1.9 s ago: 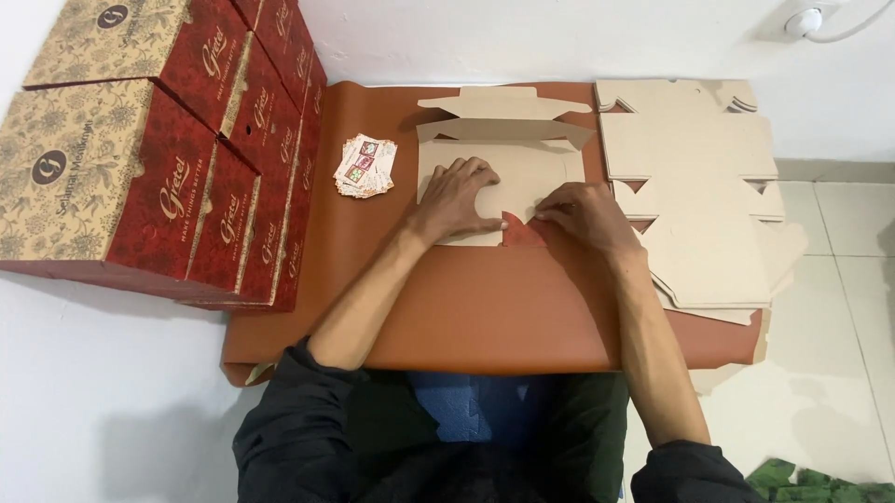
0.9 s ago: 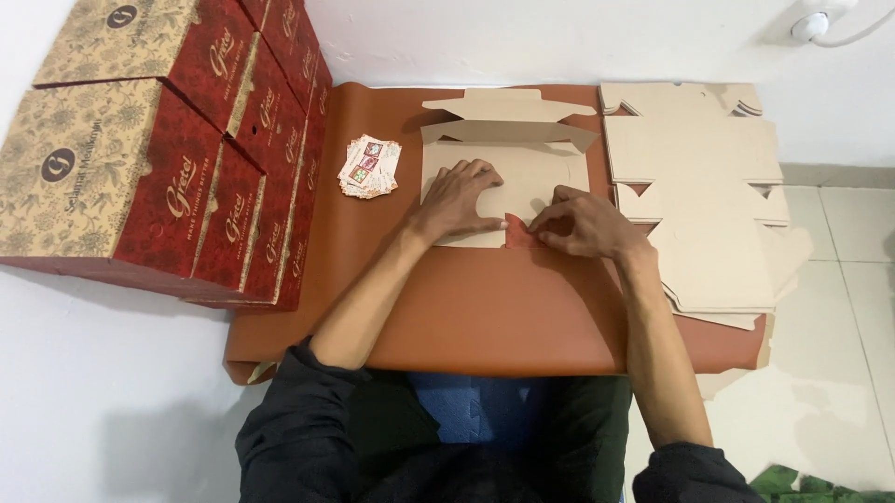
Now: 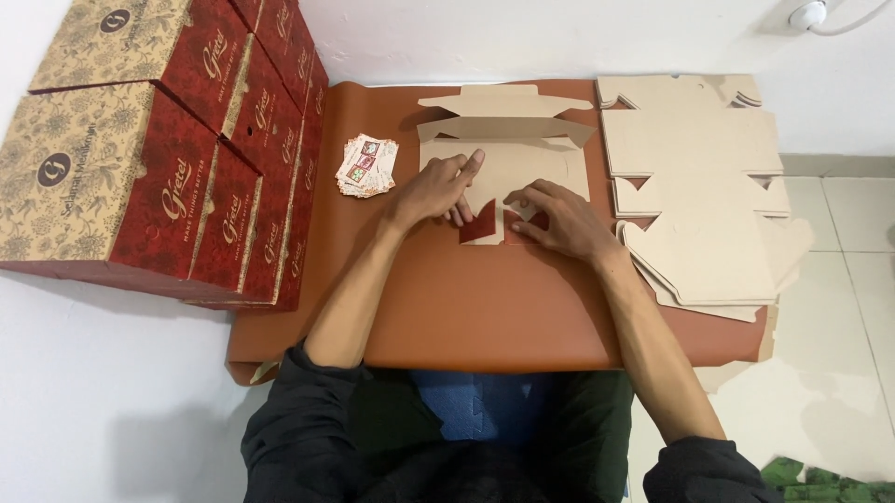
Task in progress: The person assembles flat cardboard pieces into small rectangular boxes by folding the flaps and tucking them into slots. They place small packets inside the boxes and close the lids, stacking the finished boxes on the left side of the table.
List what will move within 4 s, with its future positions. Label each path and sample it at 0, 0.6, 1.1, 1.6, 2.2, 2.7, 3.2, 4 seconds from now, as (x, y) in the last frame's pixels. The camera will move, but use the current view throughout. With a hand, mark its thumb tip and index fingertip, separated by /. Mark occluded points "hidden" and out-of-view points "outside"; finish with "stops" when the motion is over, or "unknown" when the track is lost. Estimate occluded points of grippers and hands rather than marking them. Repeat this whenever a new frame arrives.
left hand: (481, 152)/(472, 190) (456, 206)/(448, 191) (456, 220)/(450, 194) (453, 245)/(452, 196) (489, 236)/(496, 198) (465, 206)/(449, 192) (486, 231)/(480, 196) (507, 205)/(511, 167)
right hand: (512, 231)/(520, 209) (515, 229)/(502, 231) (518, 229)/(506, 233) (517, 230)/(508, 232) (537, 224)/(520, 192) (509, 238)/(520, 207) (538, 201)/(541, 201) (509, 204)/(512, 168)

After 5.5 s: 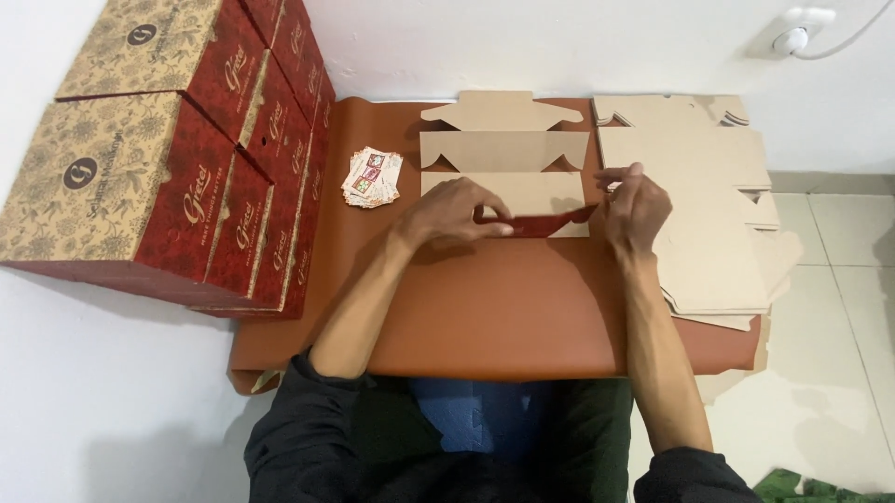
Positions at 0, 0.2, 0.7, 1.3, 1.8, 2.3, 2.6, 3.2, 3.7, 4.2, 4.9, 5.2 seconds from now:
left hand: (509, 231)/(508, 223) (519, 250)/(517, 249) (506, 266)/(527, 231) (510, 269)/(523, 238) (511, 267)/(523, 236) (502, 228)/(524, 178) (496, 226)/(510, 200) (493, 226)/(507, 202) (492, 226)/(509, 201) (438, 178)/(442, 163) (465, 191)/(472, 159) (468, 208)/(483, 169)
right hand: (645, 166)/(594, 181) (643, 163)/(588, 180) (570, 184)/(569, 167) (555, 182)/(568, 159) (591, 160)/(581, 138) (535, 195)/(528, 175) (530, 199)/(531, 184) (539, 216)/(531, 189) (540, 230)/(529, 200) (517, 217)/(519, 197) (515, 217)/(519, 194) (516, 213)/(497, 200)

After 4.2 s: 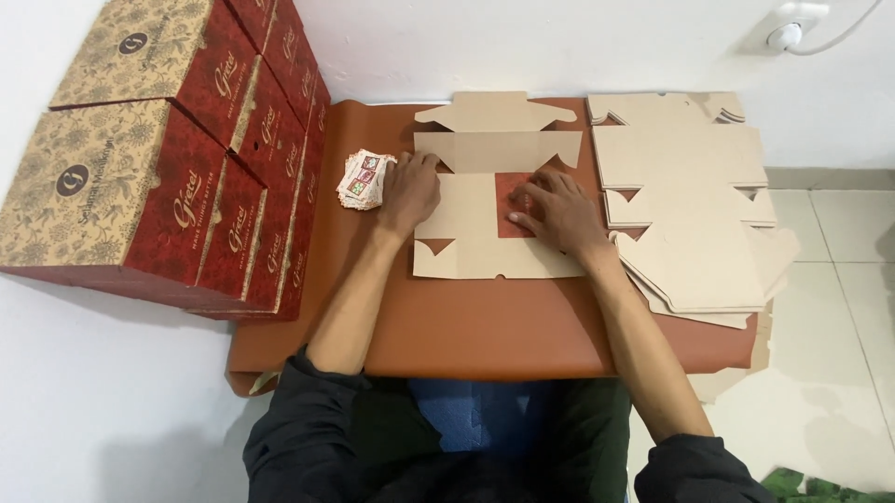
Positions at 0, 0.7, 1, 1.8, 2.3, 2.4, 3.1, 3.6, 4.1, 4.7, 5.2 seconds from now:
red and tan folding cardboard box: (496, 187) (497, 185) (495, 185) (496, 186) (496, 186) (496, 185) (495, 186) (487, 197) (517, 162) (528, 179) (544, 172)
left hand: (433, 179)/(437, 165) (459, 192)/(465, 159) (463, 208)/(476, 170) (457, 189)/(457, 185) (454, 210)/(457, 187) (454, 213)/(458, 186) (475, 246)/(483, 166) (425, 238)/(467, 157) (448, 201)/(467, 143) (459, 183)/(476, 176) (419, 223)/(463, 201)
right hand: (511, 216)/(513, 196) (509, 217)/(513, 194) (510, 212)/(491, 200) (510, 214)/(490, 209) (511, 215)/(491, 209) (511, 213)/(490, 208) (517, 201)/(505, 182) (553, 164)/(573, 139) (601, 165)/(626, 134) (524, 194)/(528, 184) (529, 193)/(529, 189)

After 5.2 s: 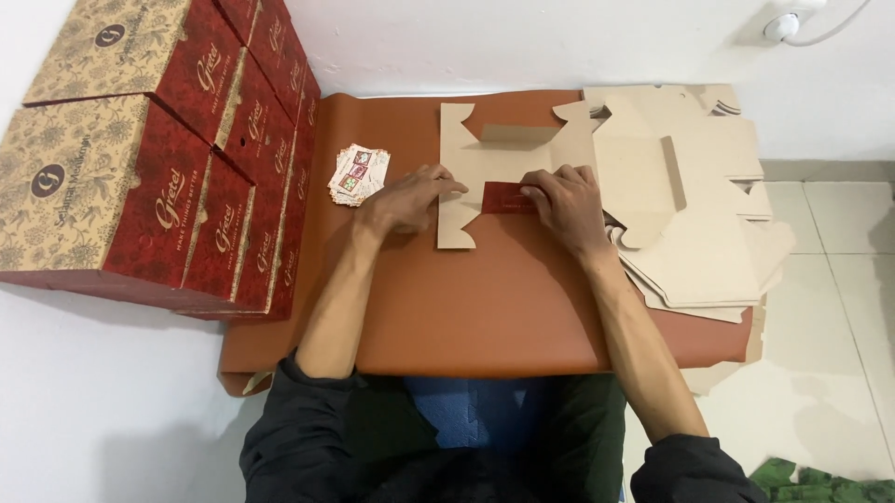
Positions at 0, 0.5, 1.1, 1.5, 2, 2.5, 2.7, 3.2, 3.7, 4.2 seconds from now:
red and tan folding cardboard box: (538, 168) (540, 168) (542, 169) (541, 168) (536, 168) (535, 168) (529, 162) (515, 153) stops
left hand: (413, 221)/(457, 198) (466, 212)/(465, 203) (482, 192)/(473, 192) (492, 193)/(493, 177) (491, 201)/(489, 193) (495, 215)/(495, 193) (488, 200)/(486, 189) (477, 188)/(483, 173) (486, 197)/(499, 177) (486, 200)/(499, 181)
right hand: (524, 189)/(524, 186) (527, 185)/(525, 180) (515, 191)/(518, 183) (513, 196)/(516, 188) (509, 200)/(511, 192) (510, 203)/(509, 194) (536, 179)/(527, 169) (582, 209)/(555, 192) (541, 190)/(546, 180) (529, 183)/(533, 176)

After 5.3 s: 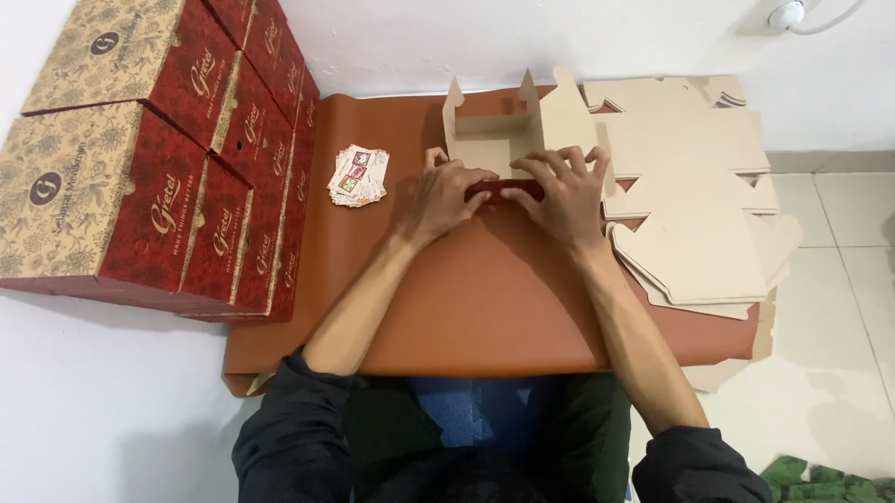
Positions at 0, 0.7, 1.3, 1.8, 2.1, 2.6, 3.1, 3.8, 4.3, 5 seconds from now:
red and tan folding cardboard box: (501, 151) (496, 172) (505, 190) (492, 153) (493, 150) (492, 148) (498, 145) (495, 144) (493, 145) (488, 147)
left hand: (486, 195)/(494, 179) (452, 147)/(467, 140) (463, 220)/(468, 211) (478, 185)/(474, 177) (480, 198)/(480, 188) (488, 198)/(490, 180) (459, 198)/(481, 204) (473, 173)/(476, 168) stops
right hand: (504, 191)/(516, 164) (499, 209)/(521, 219) (568, 163)/(554, 157) (506, 203)/(511, 180) (527, 186)/(540, 191) (511, 194)/(521, 186) (528, 179)/(537, 170) (518, 182)/(534, 172) (516, 184)/(526, 175) (516, 182)/(518, 177)

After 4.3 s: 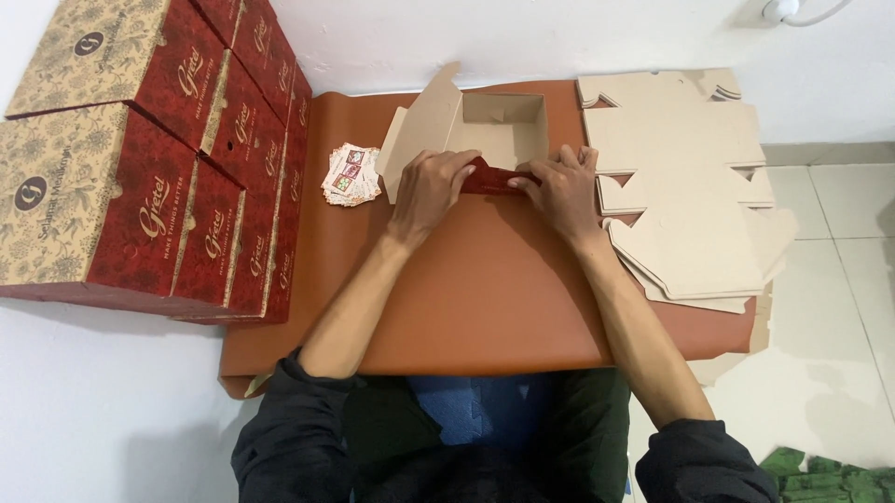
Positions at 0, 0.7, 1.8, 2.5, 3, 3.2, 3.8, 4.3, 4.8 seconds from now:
red and tan folding cardboard box: (488, 142) (483, 144) (486, 149) (494, 170) (497, 180) (494, 182) (495, 182) (492, 173) (495, 166)
small white printed packet: (350, 172) (350, 172) (350, 172) (350, 172) (361, 164) (362, 130) (485, 197) stops
left hand: (472, 166)/(479, 159) (472, 169)/(475, 163) (474, 186)/(493, 173) (429, 172)/(451, 156) (372, 180)/(348, 152) (373, 150)/(352, 109) (423, 129)/(422, 120) (422, 126)/(402, 93) (442, 153)/(443, 149)
right hand: (511, 181)/(522, 173) (512, 179)/(514, 174) (504, 187)/(505, 174) (547, 165)/(544, 165) (541, 173)/(545, 200) (535, 187)/(544, 207) (575, 148)/(572, 126) (584, 134)/(594, 125) (558, 146)/(564, 143)

